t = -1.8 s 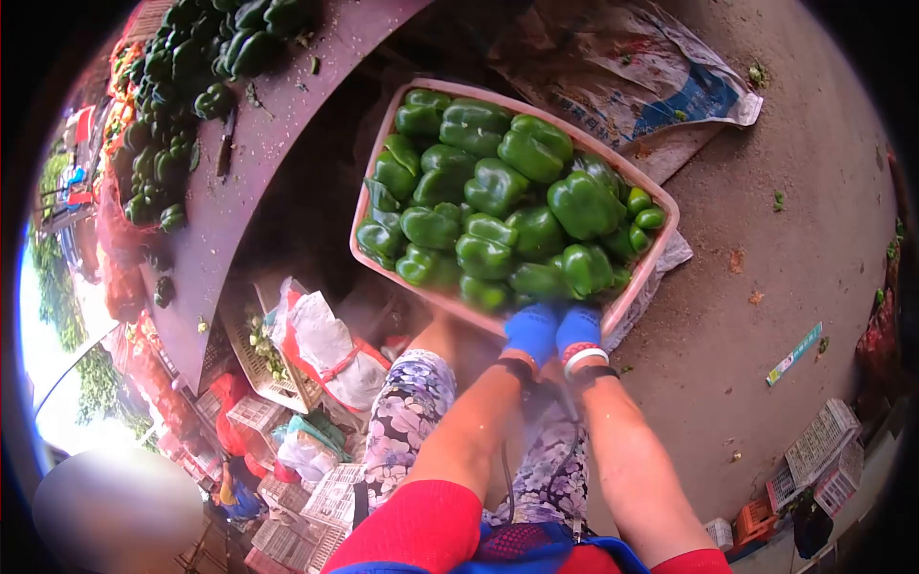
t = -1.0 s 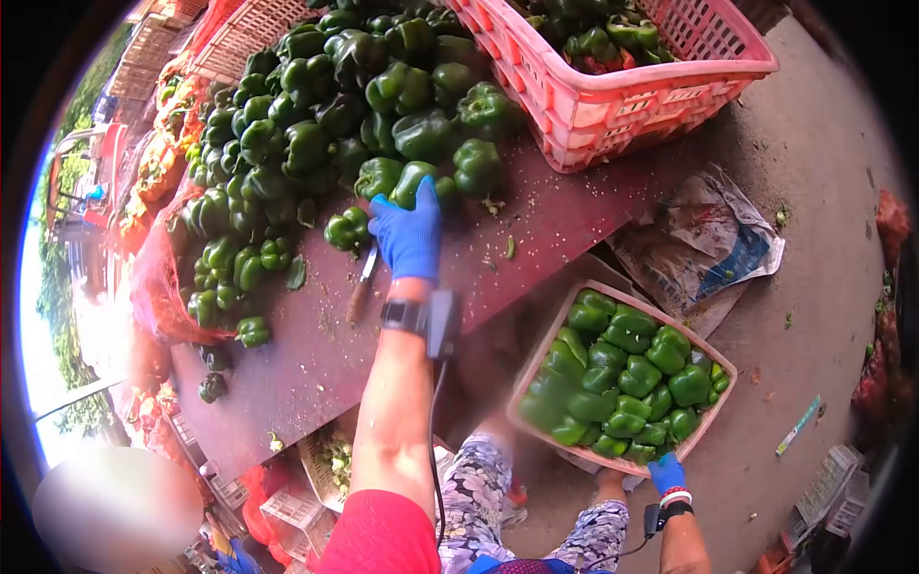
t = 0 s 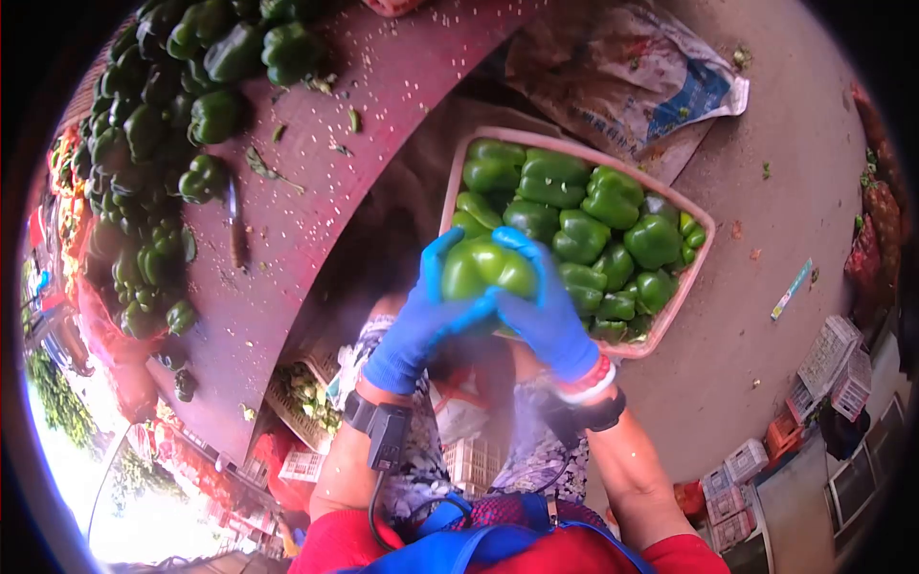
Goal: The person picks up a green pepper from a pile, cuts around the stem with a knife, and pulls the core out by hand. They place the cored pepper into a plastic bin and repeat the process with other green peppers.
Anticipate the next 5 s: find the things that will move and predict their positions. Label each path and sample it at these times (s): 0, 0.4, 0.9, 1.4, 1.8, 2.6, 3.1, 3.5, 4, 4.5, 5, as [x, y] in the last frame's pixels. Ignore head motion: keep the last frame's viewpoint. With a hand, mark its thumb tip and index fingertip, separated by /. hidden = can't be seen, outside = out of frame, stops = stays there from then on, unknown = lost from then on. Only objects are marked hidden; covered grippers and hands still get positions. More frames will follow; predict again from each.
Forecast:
curved knife with wooden handle: [235, 225] [235, 225] [235, 225] [235, 225] [241, 203] [365, 322] [385, 303] [415, 301] [459, 297] [492, 351] [633, 404]
large bright green pepper: [485, 276] [486, 279] [536, 298] [220, 329] [226, 312] [334, 250] [355, 258] [364, 277] [330, 263] [439, 304] [451, 257]
left hand: [491, 303]/[463, 236] [476, 300]/[476, 228] [503, 355]/[510, 252] [207, 375]/[203, 329] [209, 352]/[207, 316] [311, 314]/[308, 265] [350, 331]/[313, 260] [335, 340]/[338, 278] [295, 324]/[313, 260] [428, 359]/[434, 299] [404, 273]/[467, 216]
right hand: [488, 301]/[503, 236] [479, 296]/[502, 245] [510, 341]/[566, 267] [237, 281]/[241, 241] [244, 228]/[245, 196] [361, 335]/[361, 297] [378, 308]/[378, 269] [386, 287]/[391, 243] [404, 330]/[418, 264] [436, 381]/[453, 326] [601, 430]/[603, 367]

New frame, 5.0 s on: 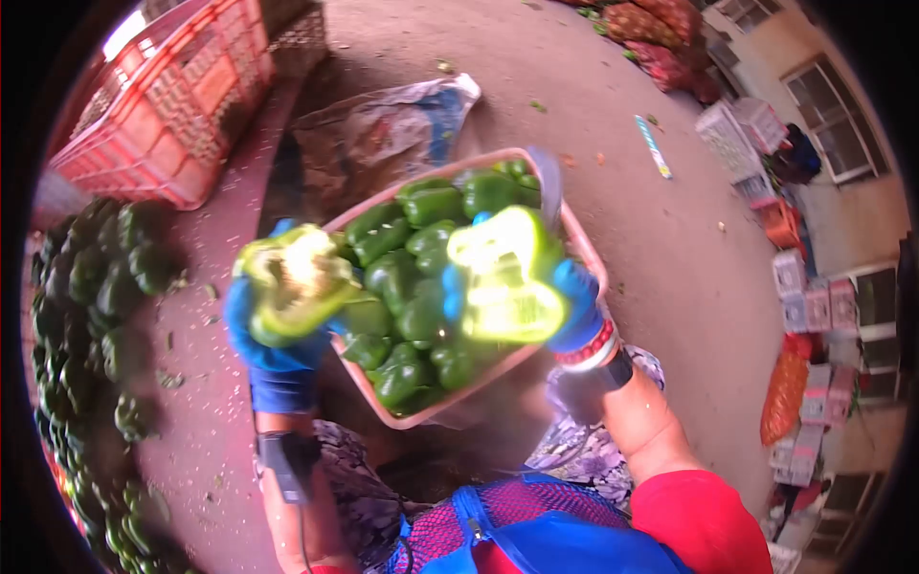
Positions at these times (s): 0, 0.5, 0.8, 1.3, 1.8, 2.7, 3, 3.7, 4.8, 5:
curved knife with wooden handle: [554, 215] [588, 260] [587, 246] [597, 233] [429, 287] [480, 285] [478, 291] [558, 310] [466, 302] [408, 293]
large bright green pepper: [294, 281] [313, 279] [334, 272] [360, 282] [406, 289] [405, 297] [410, 293] [538, 302] [557, 281] [557, 281]
left hand: [247, 292]/[281, 237] [270, 272]/[305, 229] [284, 257]/[328, 221] [297, 263]/[340, 233] [402, 317]/[382, 255] [394, 285]/[409, 279] [350, 263]/[343, 252] [340, 285]/[318, 230] [478, 360]/[475, 344] [442, 355]/[428, 321]
right hand: [559, 258]/[483, 223] [570, 273]/[590, 258] [569, 251]/[572, 250] [568, 241]/[570, 240] [416, 309]/[424, 276] [436, 305]/[417, 276] [441, 293]/[422, 282] [538, 334]/[563, 289] [453, 329]/[443, 317] [414, 339]/[407, 306]

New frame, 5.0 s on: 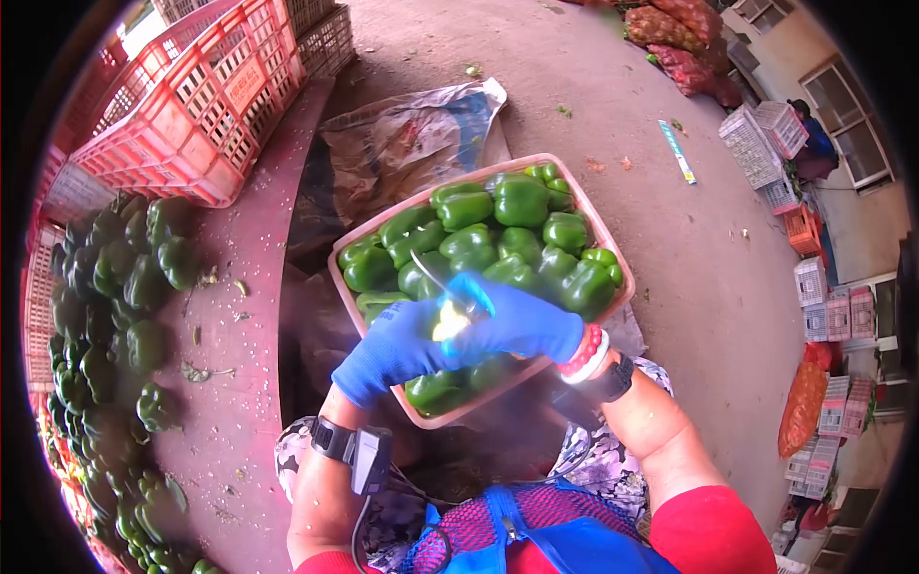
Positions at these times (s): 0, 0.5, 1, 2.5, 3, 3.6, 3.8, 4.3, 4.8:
curved knife with wooden handle: [449, 294] [460, 271] [453, 269] [534, 227] [472, 262] [434, 263] [386, 288] [428, 299] [435, 324]
round green pepper: [146, 346] [146, 346] [146, 346] [146, 346] [146, 346] [135, 338] [215, 331] [381, 321] [381, 305]
left hand: [476, 356]/[463, 322] [450, 302]/[428, 257] [434, 305]/[426, 290] [268, 539]/[261, 535] [218, 511]/[204, 511] [144, 329]/[127, 326] [203, 343]/[201, 313] [389, 343]/[387, 310] [392, 323]/[369, 300]
right hand: [449, 340]/[443, 307] [449, 268]/[438, 270] [437, 282]/[439, 281] [521, 193]/[506, 198] [453, 233]/[435, 250] [413, 264]/[407, 263] [365, 301]/[349, 288] [403, 332]/[396, 277] [434, 334]/[422, 246]

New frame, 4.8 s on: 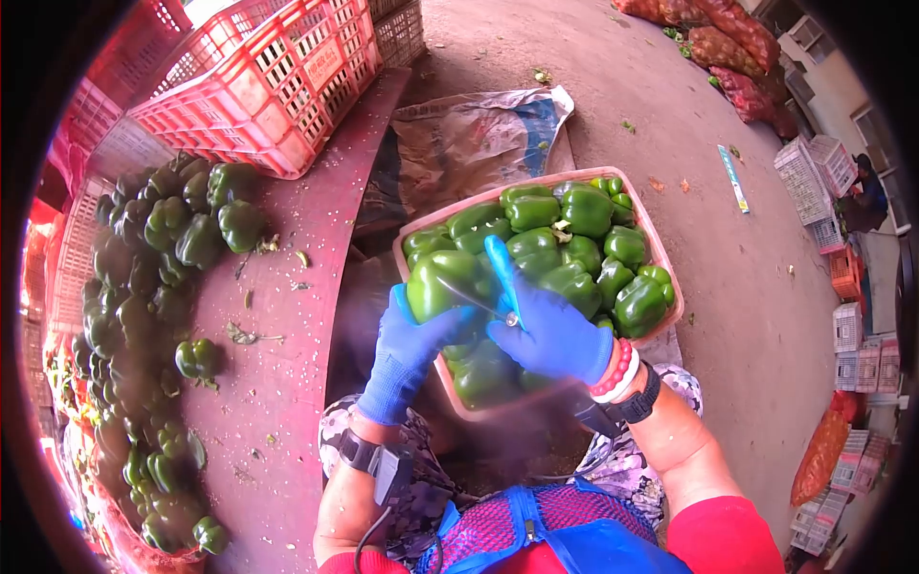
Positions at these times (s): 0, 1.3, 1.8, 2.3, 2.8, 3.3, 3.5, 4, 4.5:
curved knife with wooden handle: [503, 316] [506, 319] [546, 292] [626, 234] [650, 225] [642, 228] [551, 303] [535, 333] [566, 321]
round green pepper: [449, 291] [377, 275] [477, 324] [378, 277] [408, 285] [452, 276] [501, 283] [516, 357] [520, 342]
left hand: [461, 309]/[437, 286] [411, 302]/[397, 272] [465, 351]/[462, 288] [356, 277]/[368, 254] [411, 289]/[408, 270] [387, 241]/[460, 225] [487, 283]/[480, 245] [528, 364]/[525, 326] [519, 348]/[517, 311]
right hand: [499, 326]/[499, 240] [495, 326]/[496, 272] [513, 327]/[483, 280] [603, 239]/[583, 233] [635, 236]/[647, 227] [616, 238]/[616, 244] [523, 296]/[503, 306] [531, 361]/[531, 322] [549, 327]/[537, 342]

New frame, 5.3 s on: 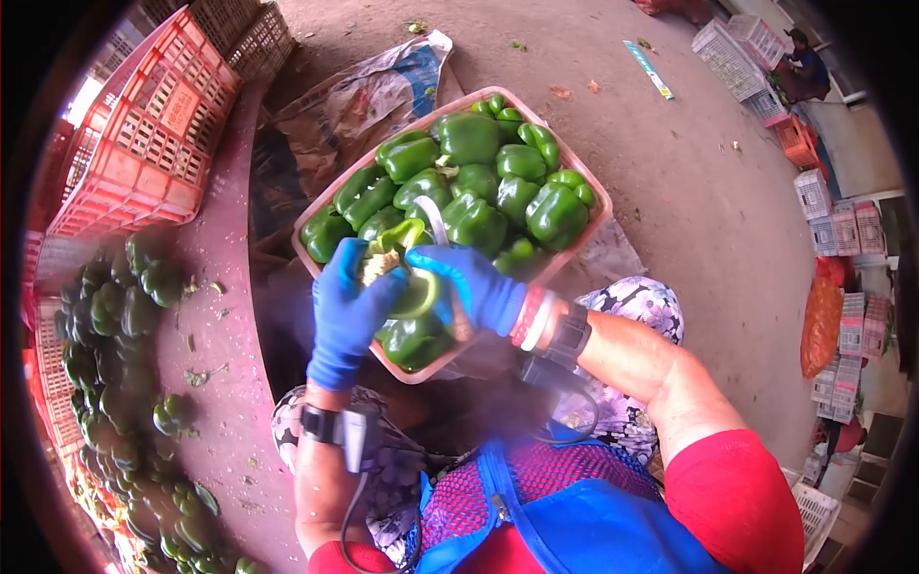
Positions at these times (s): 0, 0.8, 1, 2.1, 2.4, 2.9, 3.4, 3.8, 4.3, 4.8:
curved knife with wooden handle: [444, 258] [479, 312] [501, 333] [540, 241] [535, 253] [527, 237] [534, 231] [539, 235] [524, 214] [461, 218]
round green pepper: [402, 273] [449, 330] [465, 348] [521, 241] [517, 252] [513, 247] hidden hidden hidden hidden
long dark green pepper: [138, 310] [138, 310] [138, 310] [138, 310] [138, 310] [138, 310] [138, 310] [138, 310] [139, 308] [143, 358]
left hand: [399, 273]/[381, 258] [459, 351]/[437, 322] [464, 361]/[446, 334] [357, 268]/[326, 251] [362, 256]/[334, 242] [317, 251]/[332, 247] [235, 481]/[236, 466] [287, 549]/[288, 556] [144, 317]/[118, 292] [126, 350]/[129, 342]
right hand: [415, 251]/[414, 273] [452, 304]/[452, 334] [476, 320]/[474, 354] [519, 262]/[538, 231] [526, 272]/[536, 240] [514, 253]/[522, 231] [519, 244]/[528, 224] [517, 243]/[528, 226] [507, 185]/[494, 194] [432, 218]/[427, 205]

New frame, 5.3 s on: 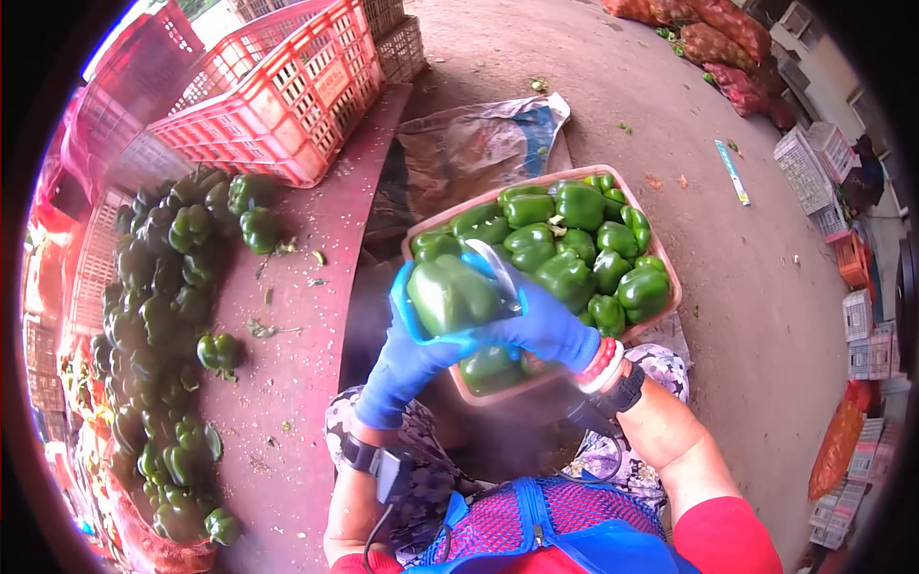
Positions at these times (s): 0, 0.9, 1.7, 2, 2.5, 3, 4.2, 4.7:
curved knife with wooden handle: [510, 294] [523, 277] [489, 298] [494, 290] [501, 277] [546, 276] [577, 242] [547, 264]
long dark green pepper: [452, 296] [413, 268] [455, 272] [469, 269] [468, 259] [449, 226] [474, 279] [490, 274]
left hand: [467, 337]/[418, 263] [398, 280]/[399, 251] [479, 297]/[446, 258] [470, 307]/[441, 282] [457, 286]/[434, 270] [452, 217]/[442, 208] [476, 314]/[456, 237] [486, 297]/[485, 255]
right hand: [476, 337]/[469, 250] [513, 244]/[486, 232] [492, 309]/[514, 236] [488, 292]/[518, 232] [500, 294]/[503, 277] [525, 277]/[527, 277] [551, 252]/[523, 223] [516, 277]/[511, 237]

